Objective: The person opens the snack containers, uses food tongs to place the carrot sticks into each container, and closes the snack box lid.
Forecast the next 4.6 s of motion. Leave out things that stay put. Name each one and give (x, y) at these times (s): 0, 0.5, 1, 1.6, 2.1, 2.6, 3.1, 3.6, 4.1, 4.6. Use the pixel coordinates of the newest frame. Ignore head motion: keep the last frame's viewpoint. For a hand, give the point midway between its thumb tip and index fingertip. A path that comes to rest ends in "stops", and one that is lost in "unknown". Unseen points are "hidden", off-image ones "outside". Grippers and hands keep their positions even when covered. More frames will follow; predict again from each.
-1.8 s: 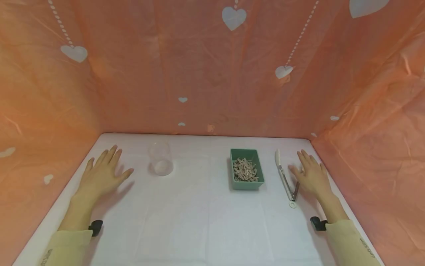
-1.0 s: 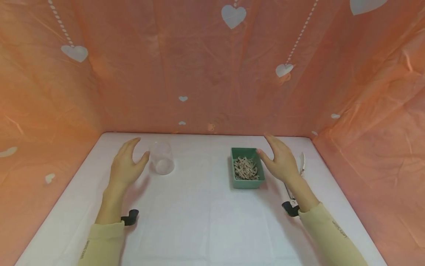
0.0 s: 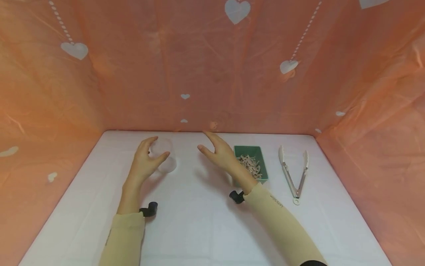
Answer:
clear plastic jar: (165, 158) (166, 158) (173, 156) (185, 158) (189, 165) (188, 166) (188, 166) (192, 166) stops
clear round jar lid: (162, 146) (163, 146) (167, 146) (174, 149) (177, 157) (178, 159) (179, 158) (182, 159) (182, 156) (183, 154)
left hand: (160, 145) (161, 146) (163, 145) (173, 146) (181, 154) (180, 156) (180, 153) (185, 157) (184, 153) (181, 149)
right hand: (198, 138) (180, 146) (174, 156) (181, 157) (186, 166) (186, 169) (188, 167) (190, 167) (190, 165) (192, 163)

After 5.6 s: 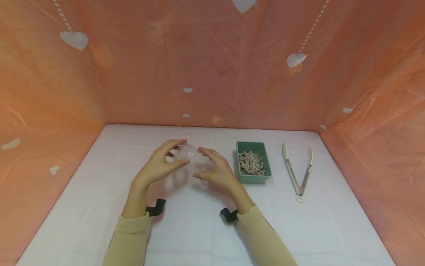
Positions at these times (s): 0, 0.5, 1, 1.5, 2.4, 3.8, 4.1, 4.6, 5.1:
clear plastic jar: (196, 160) (196, 159) (197, 158) (196, 159) (195, 156) (187, 151) (186, 153) (185, 155) (185, 157)
clear round jar lid: (185, 153) (186, 150) (187, 152) (186, 152) (161, 144) (146, 144) (147, 150) (147, 154) (146, 155)
left hand: (185, 151) (186, 146) (187, 151) (186, 151) (164, 138) (151, 142) (150, 148) (150, 154) (150, 154)
right hand: (193, 161) (194, 160) (195, 160) (194, 161) (195, 157) (184, 153) (184, 155) stops

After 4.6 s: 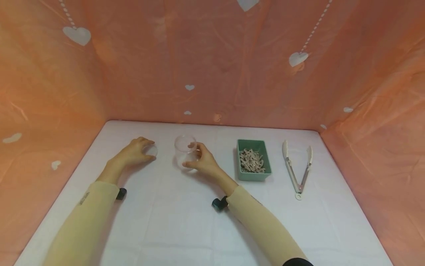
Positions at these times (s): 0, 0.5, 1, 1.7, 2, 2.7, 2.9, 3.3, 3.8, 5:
white-tipped metal food tongs: (297, 168) (297, 168) (297, 168) (297, 168) (297, 168) (297, 168) (298, 170) (298, 169) (299, 169) (309, 155)
left hand: (151, 151) (151, 151) (153, 147) (166, 139) (176, 143) (182, 146) stops
right hand: (184, 154) (185, 155) (189, 151) (240, 136) (276, 138) (302, 171) (300, 173) (299, 174) (302, 173) (311, 162)

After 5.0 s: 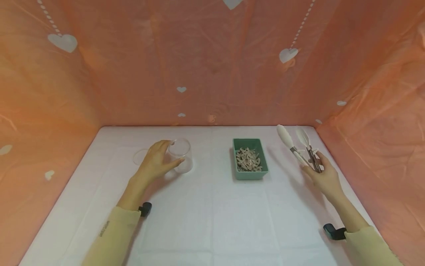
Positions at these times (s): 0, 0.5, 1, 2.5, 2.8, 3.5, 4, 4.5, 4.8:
white-tipped metal food tongs: (303, 151) (292, 147) (280, 154) (269, 155) (270, 155) (272, 156) (275, 155) (278, 152) (277, 150)
left hand: (175, 151) (176, 152) (175, 151) (175, 152) (175, 152) (175, 152) (175, 152) (179, 153) (184, 153)
right hand: (307, 158) (297, 154) (286, 158) (273, 157) (274, 158) (279, 158) (281, 157) (284, 154) (284, 152)

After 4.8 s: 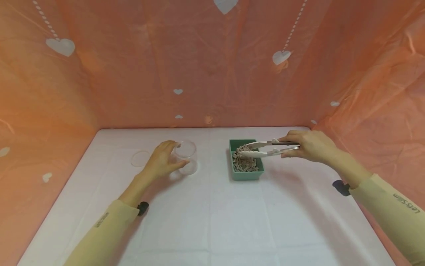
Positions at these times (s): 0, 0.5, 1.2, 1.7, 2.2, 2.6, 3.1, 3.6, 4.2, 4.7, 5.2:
white-tipped metal food tongs: (270, 149) (270, 145) (257, 136) (234, 134) (215, 137) (211, 140) (211, 140) (231, 135) (269, 146) (273, 153) (265, 153)
bunch of pale snack sticks: (242, 151) (242, 147) (229, 137) (207, 136) (190, 141) (188, 145) (190, 168) stops
right hand: (279, 152) (279, 149) (267, 139) (242, 136) (225, 138) (220, 140) (219, 140) (239, 137) (276, 148) (281, 155) (273, 154)

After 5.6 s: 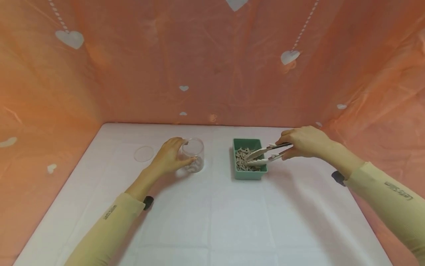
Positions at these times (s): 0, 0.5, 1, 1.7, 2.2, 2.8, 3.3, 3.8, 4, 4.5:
white-tipped metal food tongs: (270, 153) (271, 153) (276, 147) (260, 136) (234, 133) (219, 137) (219, 137) (240, 129) (252, 132) (273, 149)
small pinch of pale snack sticks: hidden (247, 159) (249, 151) (227, 141) (202, 139) (190, 145) hidden hidden hidden hidden
right hand: (277, 154) (280, 155) (285, 150) (269, 139) (242, 136) (226, 140) (226, 139) (247, 134) (259, 136) (280, 152)

